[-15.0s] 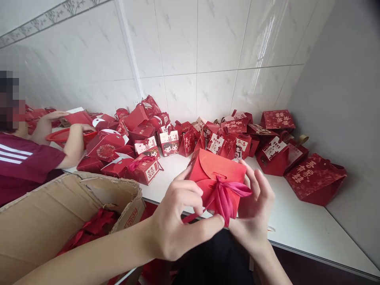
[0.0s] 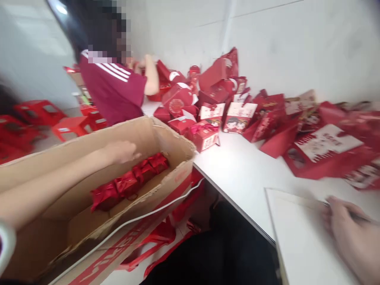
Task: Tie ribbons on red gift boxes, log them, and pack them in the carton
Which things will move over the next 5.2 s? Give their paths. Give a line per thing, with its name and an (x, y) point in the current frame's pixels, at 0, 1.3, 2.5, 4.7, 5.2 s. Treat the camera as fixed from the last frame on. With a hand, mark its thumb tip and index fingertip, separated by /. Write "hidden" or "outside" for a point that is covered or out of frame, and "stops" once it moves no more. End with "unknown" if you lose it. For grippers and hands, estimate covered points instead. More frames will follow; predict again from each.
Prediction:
black and clear pen: (355, 215) outside outside hidden (353, 237)
white lined notebook: (309, 241) (303, 237) (296, 239) (311, 232) (311, 238)
left hand: (147, 153)/(136, 154) (355, 271)/(352, 251) (351, 265)/(354, 249) (286, 211)/(282, 187) (278, 189)/(280, 178)
right hand: (325, 195)/(322, 203) (334, 195)/(355, 214) (334, 202)/(358, 217) unknown

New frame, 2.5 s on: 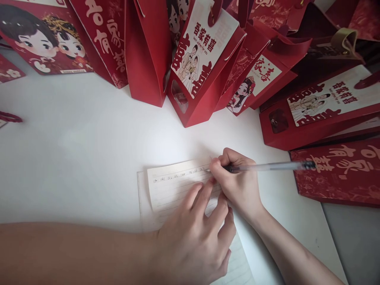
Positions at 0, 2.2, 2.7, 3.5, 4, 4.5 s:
black and clear pen: (262, 167) hidden (237, 194) stops
white lined notebook: (190, 226) (197, 225) (198, 231) (202, 230) stops
left hand: (229, 241)/(232, 210) (167, 216)/(160, 175) (152, 186)/(155, 161) (120, 121)/(130, 123) (135, 125)/(140, 127) (89, 69)/(126, 83)

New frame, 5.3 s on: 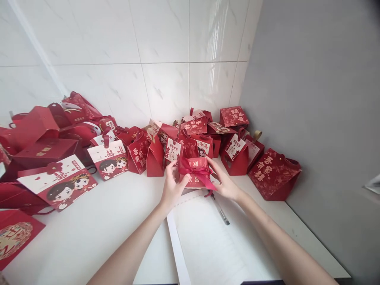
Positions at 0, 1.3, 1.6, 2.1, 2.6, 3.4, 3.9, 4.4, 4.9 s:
left hand: (187, 175)/(178, 163) (184, 171)/(174, 162) (192, 179)/(178, 161) (193, 180)/(178, 162) (190, 176)/(177, 164) (190, 176)/(176, 165) (192, 177)/(177, 166) (193, 176)/(178, 165) (184, 167)/(184, 164)
right hand: (206, 183)/(204, 158) (200, 185)/(199, 164) (203, 185)/(197, 167) (191, 192)/(201, 204) (185, 200)/(191, 212) (186, 199)/(198, 209) (200, 191)/(213, 196) (205, 184)/(210, 179) (202, 176)/(202, 171)

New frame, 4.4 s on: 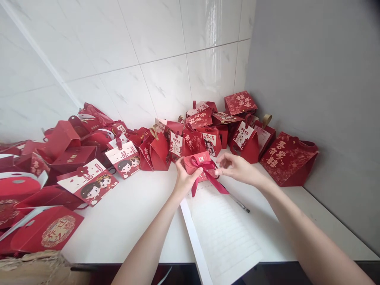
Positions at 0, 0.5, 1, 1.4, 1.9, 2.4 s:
left hand: (201, 168)/(186, 158) (192, 160)/(191, 156) (190, 163)/(188, 172) (189, 165)/(187, 175) (189, 164)/(188, 174) (204, 177)/(186, 154)
right hand: (213, 173)/(218, 169) (209, 166)/(210, 162) (209, 165)/(215, 168) (212, 165)/(219, 168) (214, 162)/(222, 165) (212, 164)/(215, 151)

